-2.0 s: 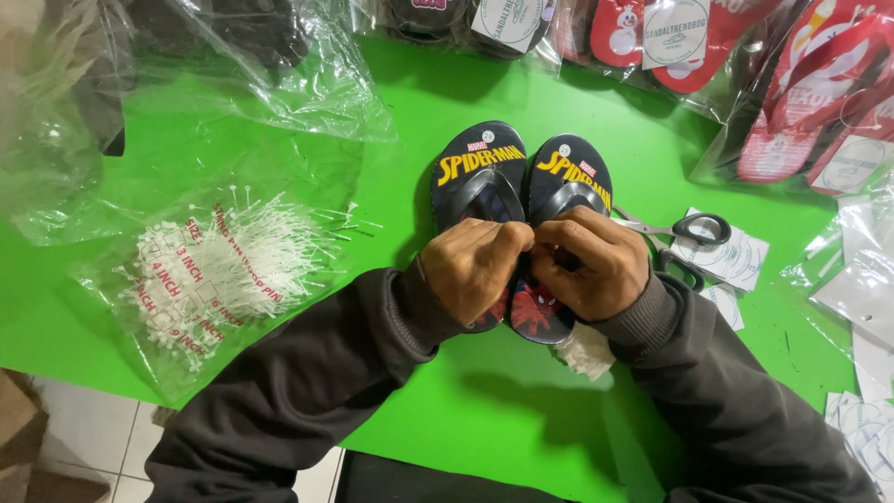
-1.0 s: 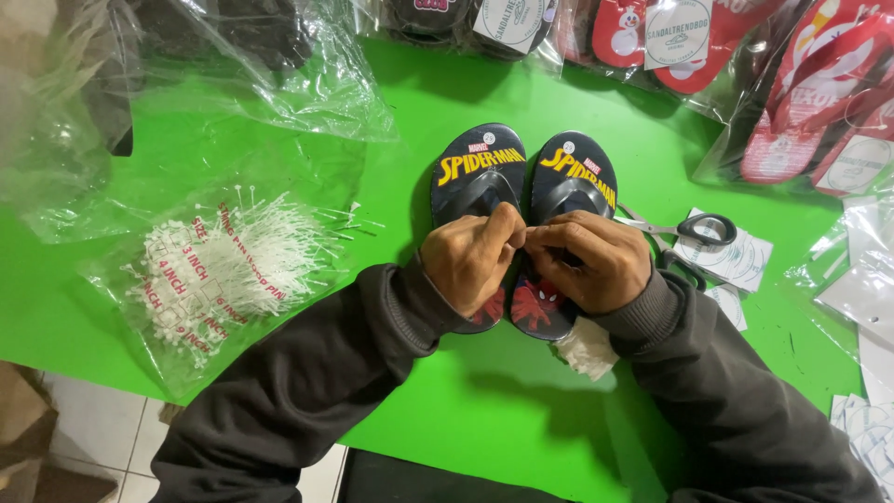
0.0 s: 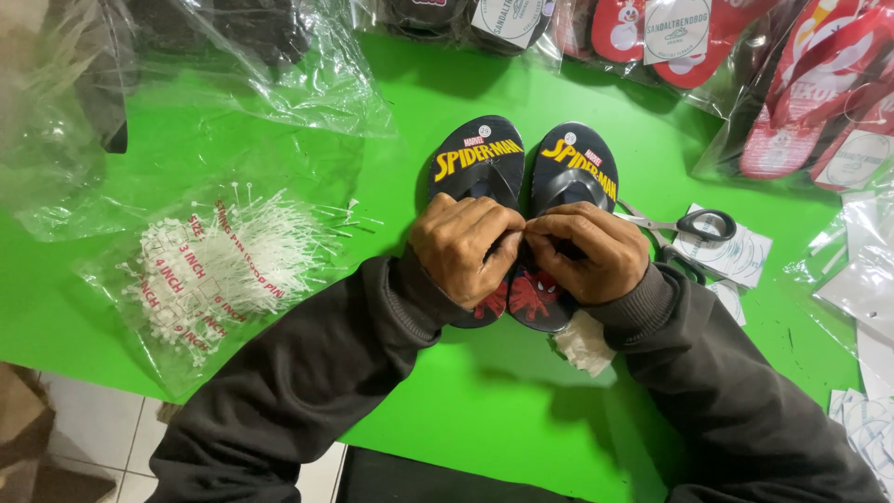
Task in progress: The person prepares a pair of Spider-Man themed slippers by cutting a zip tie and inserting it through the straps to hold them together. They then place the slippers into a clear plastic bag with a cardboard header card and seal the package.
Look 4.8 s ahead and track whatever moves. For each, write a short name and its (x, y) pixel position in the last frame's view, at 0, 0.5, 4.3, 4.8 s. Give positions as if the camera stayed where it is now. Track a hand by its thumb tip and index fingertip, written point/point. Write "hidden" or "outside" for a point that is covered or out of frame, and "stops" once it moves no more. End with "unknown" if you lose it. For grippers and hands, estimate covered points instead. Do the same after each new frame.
black Spider-Man slipper: (474, 219) (470, 227) (488, 247) (488, 247)
black Spider-Man slipper: (563, 226) (559, 231) hidden (582, 242)
clear plastic bag with white header card: hidden hidden outside (758, 122)
thin white zip tie: (524, 229) (529, 254) hidden hidden
left hand: (520, 225)/(519, 230) (514, 229)/(522, 221) outside (675, 145)/(689, 129)
right hand: (532, 233)/(533, 230) (555, 236)/(553, 228) outside (572, 297)/(634, 222)

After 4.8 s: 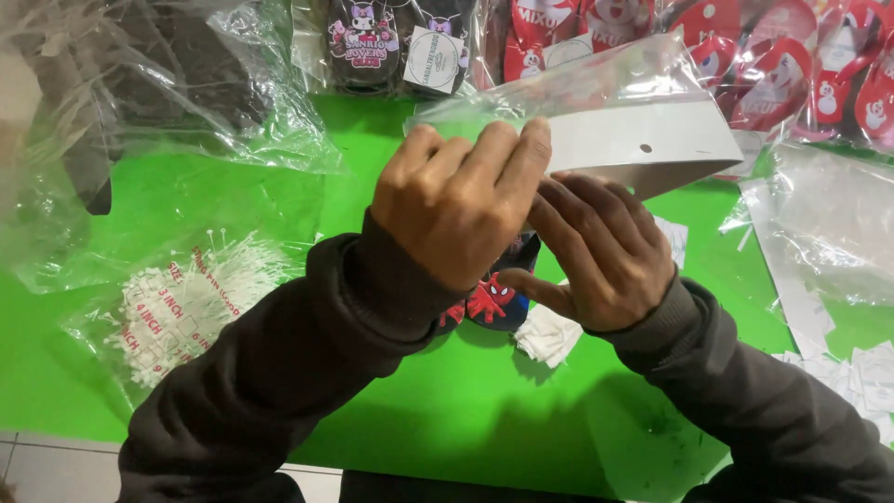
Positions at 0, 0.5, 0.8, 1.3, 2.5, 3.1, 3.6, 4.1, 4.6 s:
black Spider-Man slipper: (444, 279) (444, 279) (444, 279) (444, 279) (474, 296) (479, 317) (474, 321) (443, 265) (456, 255)
black Spider-Man slipper: (503, 279) (503, 279) (503, 279) hidden (521, 236) (524, 263) (514, 262) (510, 311) (520, 314)
clear plastic bag with white header card: (587, 112) (555, 151) (531, 153) (487, 84) (408, 58) (419, 71) stops
left hand: (528, 132)/(537, 121) (636, 273)/(630, 275) (617, 272)/(607, 276) (561, 182)/(567, 172) (422, 98)/(463, 87) (454, 118)/(484, 109) (448, 114)/(481, 106) (456, 117)/(482, 106) (446, 116)/(481, 106)
right hand: (498, 271)/(532, 201) (511, 182)/(548, 94) (482, 169)/(497, 128) (547, 231)/(558, 212) (499, 277)/(519, 269) (496, 296)/(456, 297) (482, 296)/(461, 318) (505, 251)/(469, 242) (505, 252)/(495, 240)

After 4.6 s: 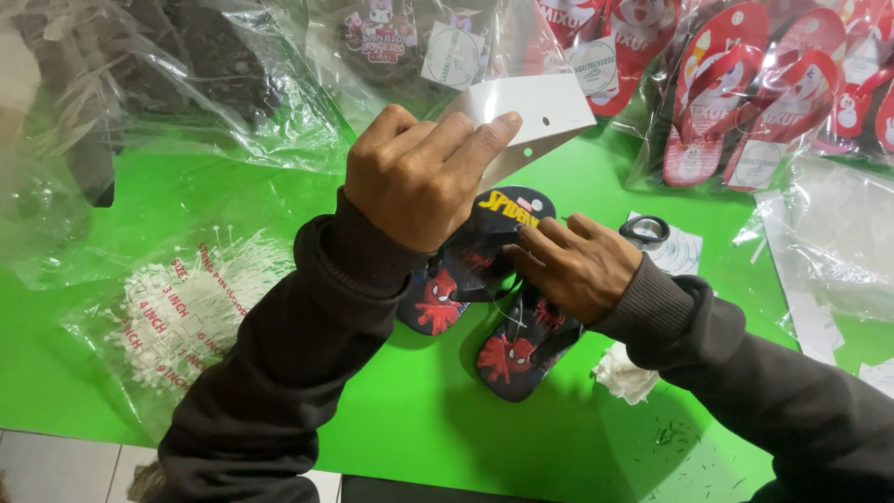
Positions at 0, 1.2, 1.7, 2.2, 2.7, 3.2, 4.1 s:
black Spider-Man slipper: (471, 261) (613, 198) (602, 196) (559, 224) (569, 186) (577, 264) (563, 248)
black Spider-Man slipper: (535, 324) (573, 289) (573, 284) (514, 300) (490, 265) (518, 318) (490, 281)
clear plastic bag with white header card: (447, 70) (450, 103) (457, 125) (440, 152) (470, 168) (468, 176) (501, 166)
left hand: (475, 123)/(512, 114) (514, 184)/(541, 167) (521, 203)/(562, 176) (530, 199)/(533, 194) (576, 228)/(565, 237) (538, 205)/(536, 219) (542, 216)/(538, 243)
right hand: (521, 260)/(510, 248) (606, 256)/(621, 242) (599, 245)/(625, 238) (542, 273)/(562, 266) (565, 259)/(580, 271) (573, 349)/(600, 257) (536, 363)/(556, 312)

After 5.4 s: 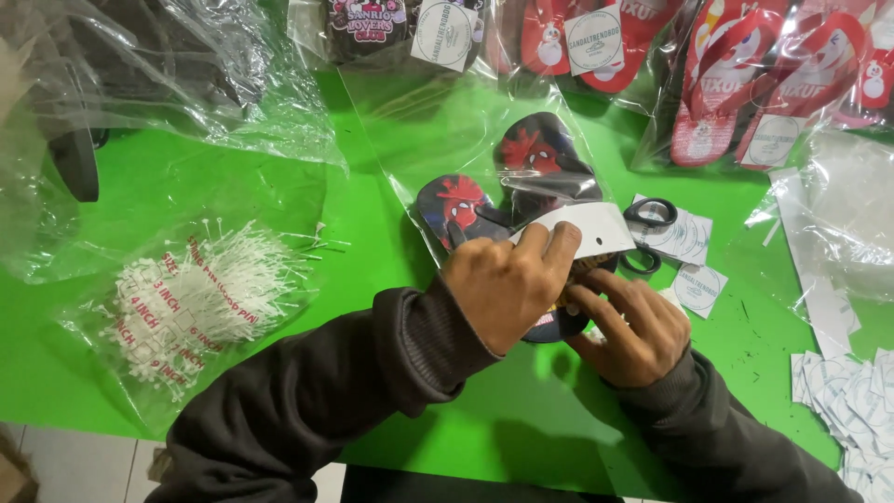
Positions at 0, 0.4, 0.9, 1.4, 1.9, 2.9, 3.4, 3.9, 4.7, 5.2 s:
black Spider-Man slipper: (553, 198) (555, 209) (548, 203) (563, 232) (544, 213) (518, 189) (513, 174) (519, 171) (511, 173) (501, 179)
black Spider-Man slipper: (482, 251) (481, 248) (470, 266) (478, 250) (455, 237) (436, 230) (429, 217) (436, 209) (427, 207) (416, 204)
clear plastic bag with white header card: (489, 175) (495, 167) (479, 189) (504, 215) (489, 209) (477, 213) (475, 216) (479, 215) (476, 211) (467, 213)
left hand: (551, 257)/(560, 231) (558, 260)/(569, 232) (549, 291)/(566, 249) (620, 336)/(623, 317) (578, 288)/(566, 300) (610, 316)/(587, 337) (587, 322)/(577, 348) (611, 312)/(579, 330) (580, 322)/(574, 340) (587, 315)/(574, 336)
right hand: (566, 314)/(569, 297) (552, 322)/(546, 309) (550, 336)/(555, 339) (606, 307)/(552, 283) (558, 335)/(565, 327) (538, 269)/(518, 236) (524, 284)/(500, 245) (530, 305)/(502, 262) (494, 289)/(478, 272) (483, 292)/(440, 285)

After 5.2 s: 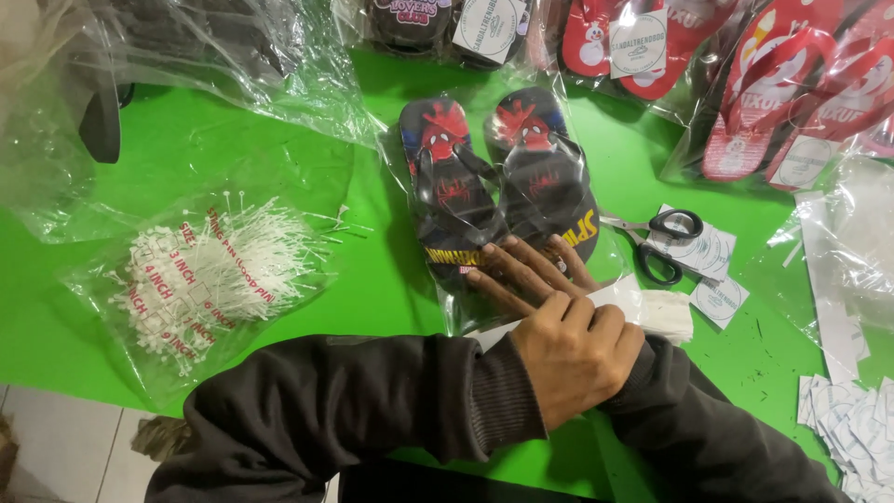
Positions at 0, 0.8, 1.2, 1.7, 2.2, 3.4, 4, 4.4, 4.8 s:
black Spider-Man slipper: (542, 177) (551, 170) (564, 175) (583, 167) (578, 167) (579, 166) (561, 162) (559, 166) (556, 175)
black Spider-Man slipper: (453, 196) (463, 191) (478, 190) (485, 181) (483, 181) (477, 195) (467, 192) stops
clear plastic bag with white header card: (506, 210) (518, 197) (535, 197) (547, 193) (545, 195) (545, 201) (524, 201) stops
small white logo label card: (719, 299) (719, 299) (719, 299) (719, 299) (735, 292) (522, 239) (486, 186) (463, 172) (462, 172)
left hand: (622, 323)/(606, 343) (642, 319)/(603, 310) (602, 283)/(590, 314) (583, 241)/(581, 270) (567, 278)/(575, 293) (652, 291)/(625, 318) (675, 317)/(629, 334) (674, 315)/(628, 329) (621, 295)/(609, 325)
right hand: (512, 291)/(471, 280) (555, 323)/(544, 298) (657, 372)/(658, 335) (703, 361)/(691, 340) (732, 325)/(744, 277) (568, 221)/(585, 240) (504, 224)/(505, 177) (520, 224)/(502, 202) (531, 281)/(493, 263)

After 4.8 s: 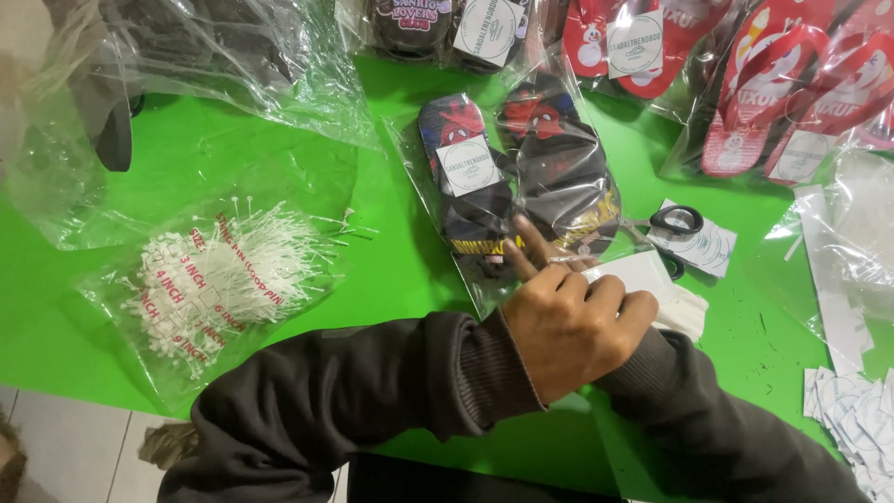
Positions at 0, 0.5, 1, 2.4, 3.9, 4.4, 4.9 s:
black Spider-Man slipper: (559, 168) (563, 180) (587, 145) (660, 166) (755, 34) (661, 109) (648, 170)
black Spider-Man slipper: (471, 186) (473, 187) (487, 190) (519, 138) (738, 164) (692, 211) (698, 238)
clear plastic bag with white header card: (524, 196) (529, 201) (562, 218) (624, 96) (762, 90) (715, 140) (703, 170)
small white logo label card: (468, 165) (470, 163) (492, 192) hidden (591, 214) (580, 257) hidden
left hand: (625, 284)/(614, 313) (596, 334)/(546, 329) (678, 308)/(718, 232) (547, 33)/(508, 122) (482, 129)/(484, 121) (517, 189)/(524, 171) (557, 241)/(571, 213)
right hand: (535, 275)/(498, 258) (655, 288)/(678, 231) (725, 300)/(715, 255) outside unknown

